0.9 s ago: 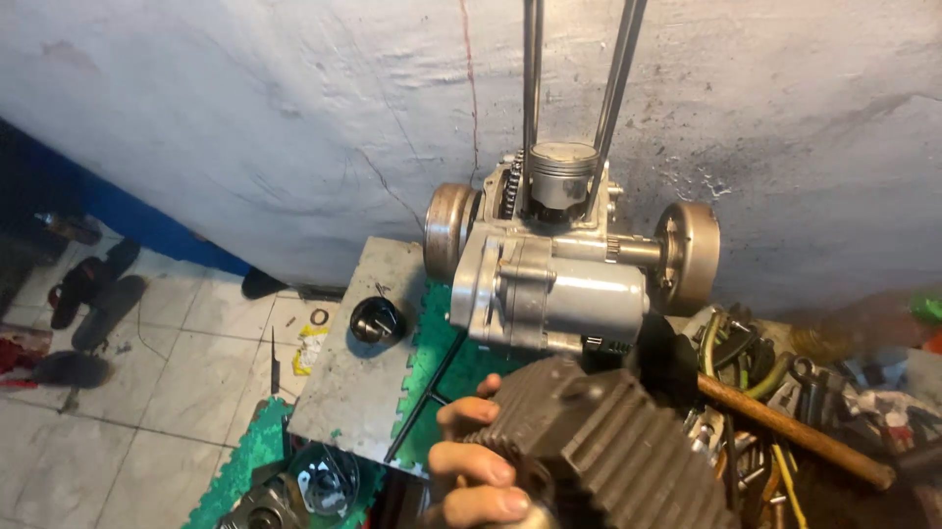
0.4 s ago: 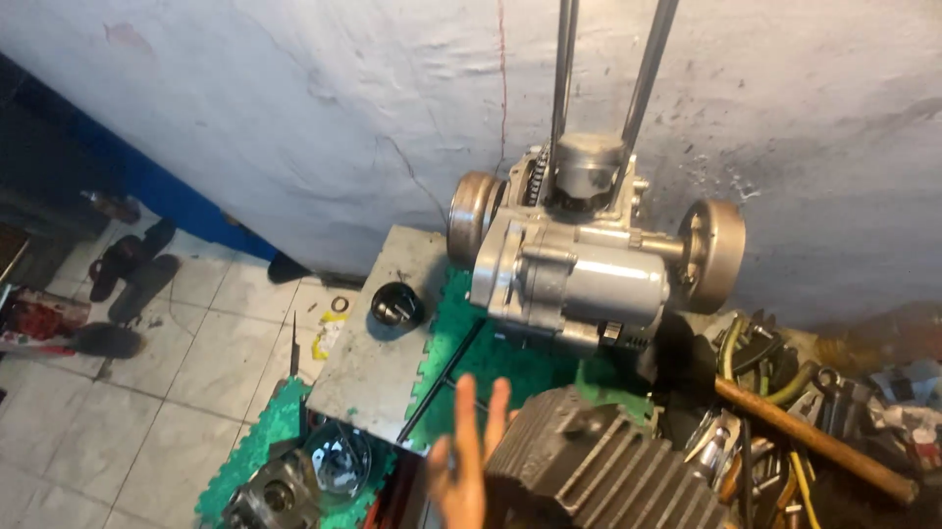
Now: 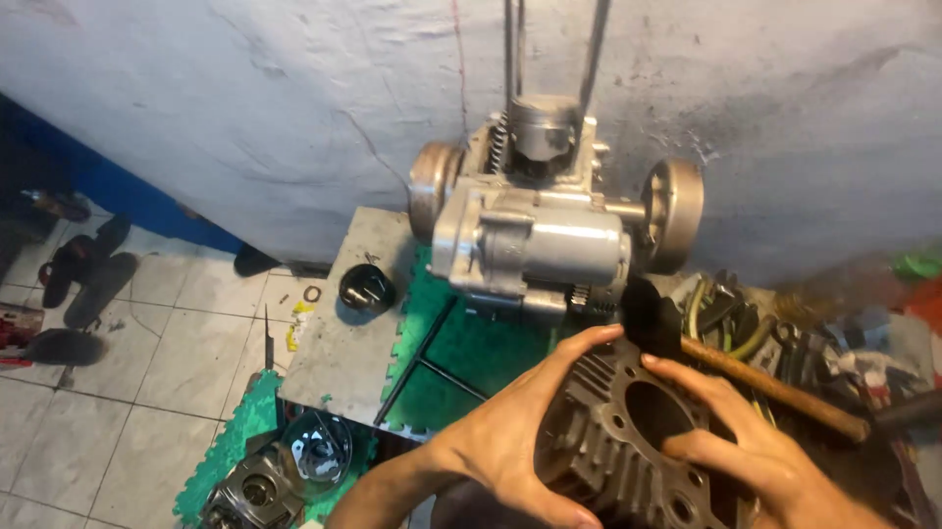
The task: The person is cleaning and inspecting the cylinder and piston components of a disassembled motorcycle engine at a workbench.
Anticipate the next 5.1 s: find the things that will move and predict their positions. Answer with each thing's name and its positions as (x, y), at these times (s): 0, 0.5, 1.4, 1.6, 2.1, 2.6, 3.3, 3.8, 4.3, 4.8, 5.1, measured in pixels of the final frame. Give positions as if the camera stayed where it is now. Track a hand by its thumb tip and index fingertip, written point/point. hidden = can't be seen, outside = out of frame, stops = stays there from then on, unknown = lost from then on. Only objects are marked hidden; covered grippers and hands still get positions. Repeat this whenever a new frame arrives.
dark finned cylinder block: (630, 438) (620, 426) (596, 445) (609, 463) (602, 458) (607, 446) (590, 430) (599, 431) (583, 432) (575, 443) (561, 436)
black rag: (651, 316) (651, 316) (651, 316) (651, 316) (651, 316) (651, 316) (651, 316) (651, 316) (651, 316) (651, 316) (690, 329)
left hand: outside/(605, 328) (549, 445)/(526, 378) (569, 484)/(545, 416) (581, 506)/(543, 419) (523, 491)/(512, 419) (550, 490)/(522, 390) (562, 480)/(534, 423) (544, 445)/(526, 422) (540, 478)/(516, 404) (522, 478)/(496, 385) (553, 474)/(543, 467)
right hand: (677, 509)/(664, 449) (721, 450)/(668, 402) (633, 521)/(651, 425) (652, 518)/(654, 438) (644, 524)/(652, 446) (657, 518)/(664, 435) (635, 498)/(639, 422) (632, 487)/(636, 420) (733, 470)/(724, 424) (733, 371)/(754, 343) (703, 365)/(718, 362)

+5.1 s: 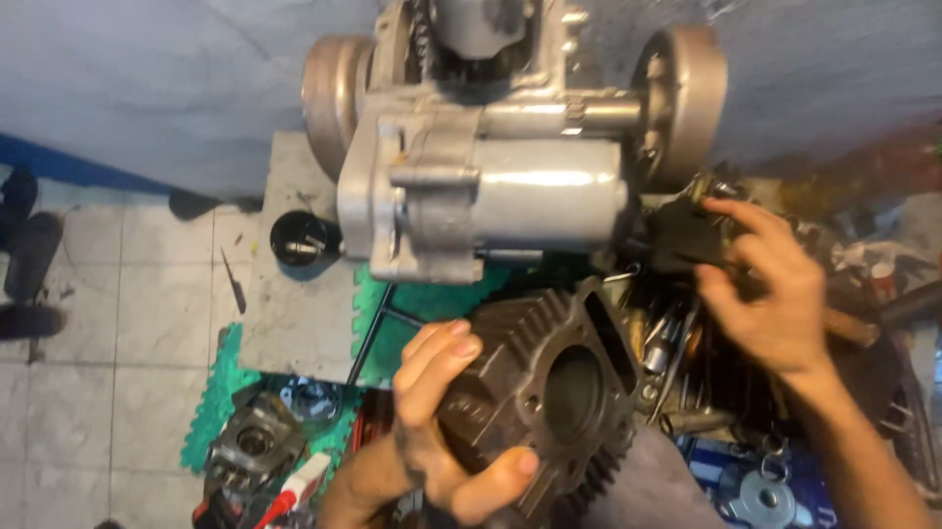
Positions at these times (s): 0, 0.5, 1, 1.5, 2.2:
dark finned cylinder block: (537, 404) (557, 407) (557, 398) (547, 388) (581, 430)
black rag: (687, 235) (678, 306) (678, 306) (678, 306) hidden
left hand: (535, 443)/(516, 459) (557, 453)/(550, 480) (556, 430)/(553, 454) (502, 439)/(482, 393) (443, 433)/(491, 298)
right hand: (699, 266)/(718, 261) (720, 359)/(713, 318) (678, 451)/(608, 369) (722, 306)/(752, 300) (698, 503)/(725, 336)

